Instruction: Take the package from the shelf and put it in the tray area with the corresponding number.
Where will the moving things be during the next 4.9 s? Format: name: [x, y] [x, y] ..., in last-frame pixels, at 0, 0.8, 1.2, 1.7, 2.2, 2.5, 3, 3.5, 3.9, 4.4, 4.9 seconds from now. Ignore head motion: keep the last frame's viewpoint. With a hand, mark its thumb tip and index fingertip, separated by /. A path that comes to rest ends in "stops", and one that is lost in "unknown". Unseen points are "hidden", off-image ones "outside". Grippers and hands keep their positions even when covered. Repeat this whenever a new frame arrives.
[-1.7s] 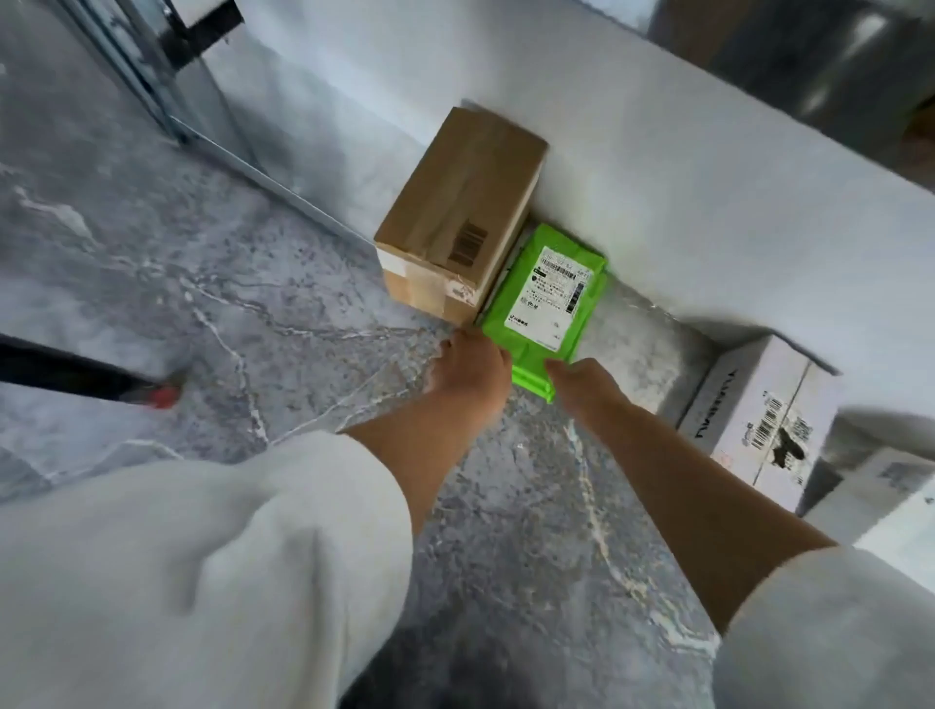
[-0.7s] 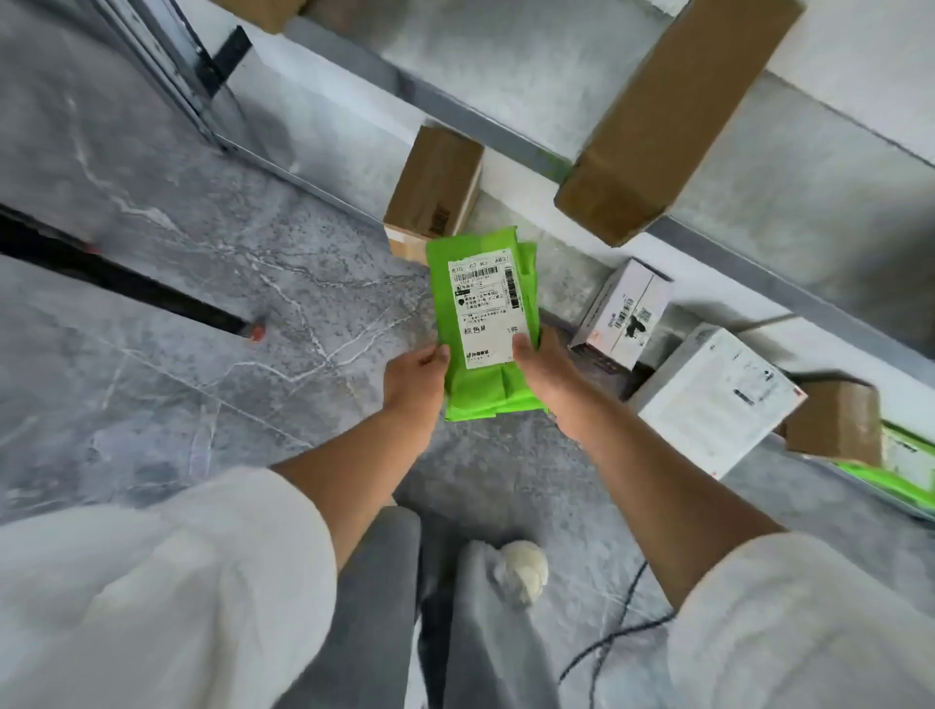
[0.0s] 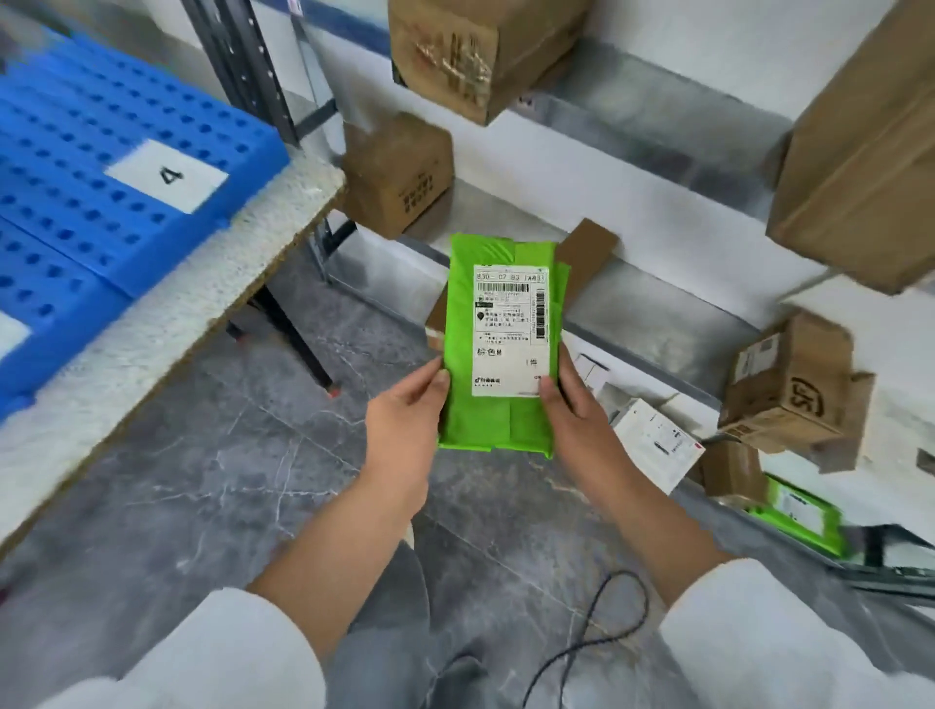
green mailer bundle with white label: [503, 344] [272, 52] outside outside outside outside outside outside outside stops
left hand: [443, 377]/[443, 363] outside outside outside outside outside outside outside outside unknown
right hand: [538, 371]/[551, 330] outside unknown

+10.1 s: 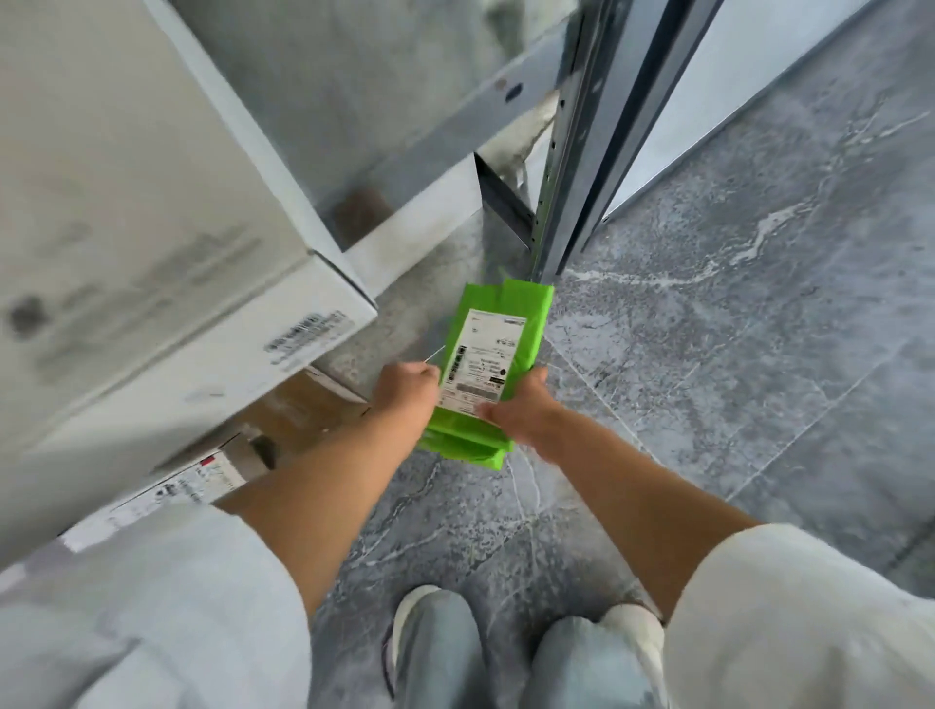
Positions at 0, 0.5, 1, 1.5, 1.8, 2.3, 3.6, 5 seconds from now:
green mailer with white label: [486, 368] [691, 492] hidden hidden hidden hidden hidden hidden
left hand: [431, 373]/[438, 383] [606, 483]/[619, 474] unknown
right hand: [482, 410]/[534, 375] outside/[780, 498] unknown

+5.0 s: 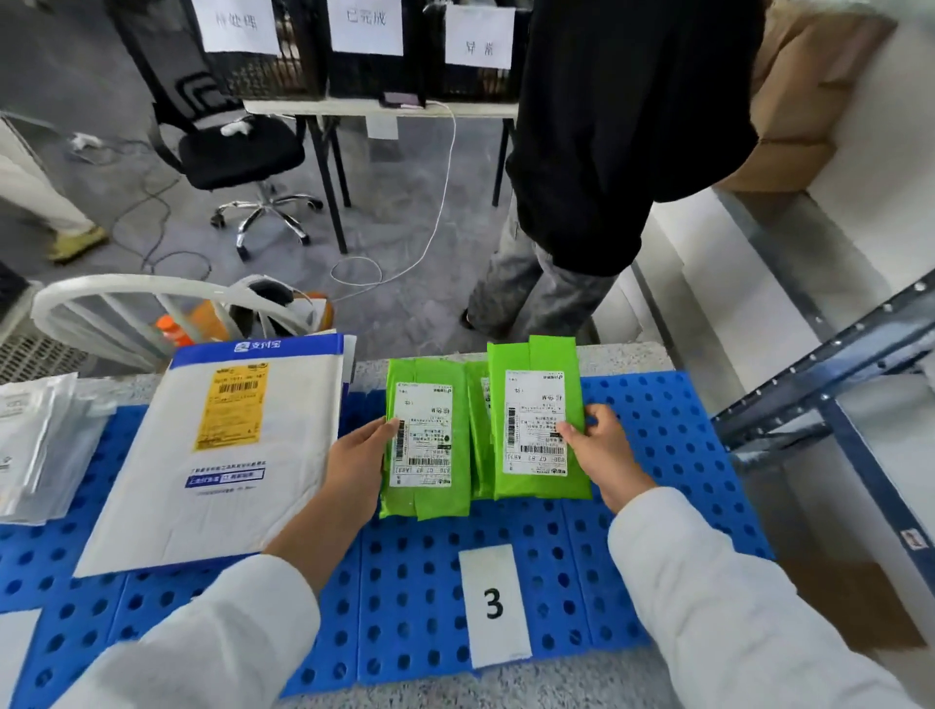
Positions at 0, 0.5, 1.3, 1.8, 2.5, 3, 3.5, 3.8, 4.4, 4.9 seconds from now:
green mailer with white label: [536, 420] [507, 420] [507, 428] stops
left hand: [398, 423]/[403, 419] [406, 412]/[409, 411] [460, 419]/[458, 367] [663, 616]/[680, 469] unknown
right hand: [559, 417]/[571, 410] [526, 413]/[539, 414] [525, 399]/[542, 380] [842, 684]/[907, 615] unknown

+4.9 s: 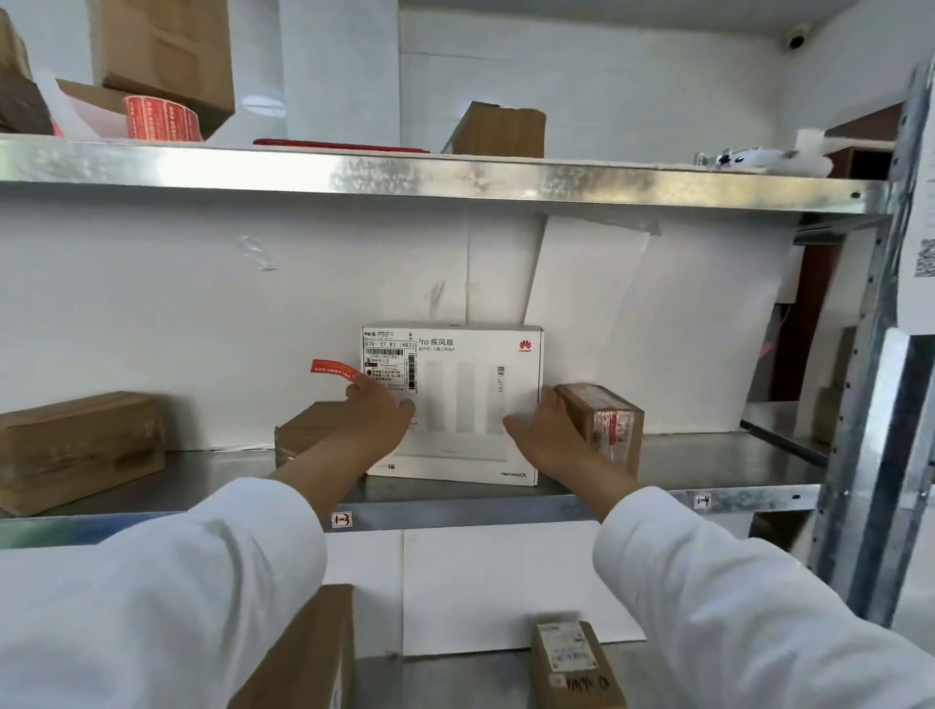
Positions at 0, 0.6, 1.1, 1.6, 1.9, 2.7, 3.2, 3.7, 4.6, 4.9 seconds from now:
white Huawei router box with red tag: [451, 403] [456, 401] [455, 385] [317, 520] outside outside hidden hidden outside outside
left hand: [407, 395]/[356, 375] [382, 411]/[381, 400] [356, 377]/[355, 374] [163, 568]/[128, 533] outside unknown
right hand: [512, 416]/[536, 399] [507, 409]/[520, 398] [526, 384]/[528, 368] [416, 497]/[407, 503] outside/[329, 657] outside unknown

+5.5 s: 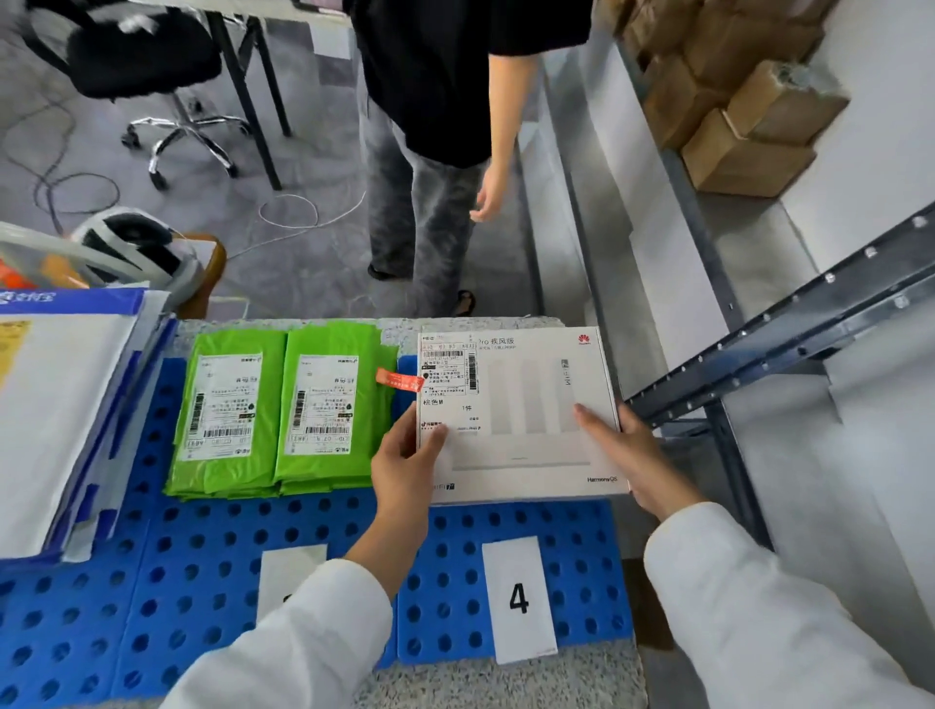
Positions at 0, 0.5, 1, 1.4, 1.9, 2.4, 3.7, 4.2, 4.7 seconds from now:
left hand: [446, 427]/[430, 400] [445, 415]/[423, 392] [434, 389]/[428, 379] [559, 369]/[540, 348] outside unknown
right hand: [571, 407]/[584, 399] [557, 393]/[576, 392] [570, 403]/[585, 381] [634, 415]/[650, 369] outside unknown

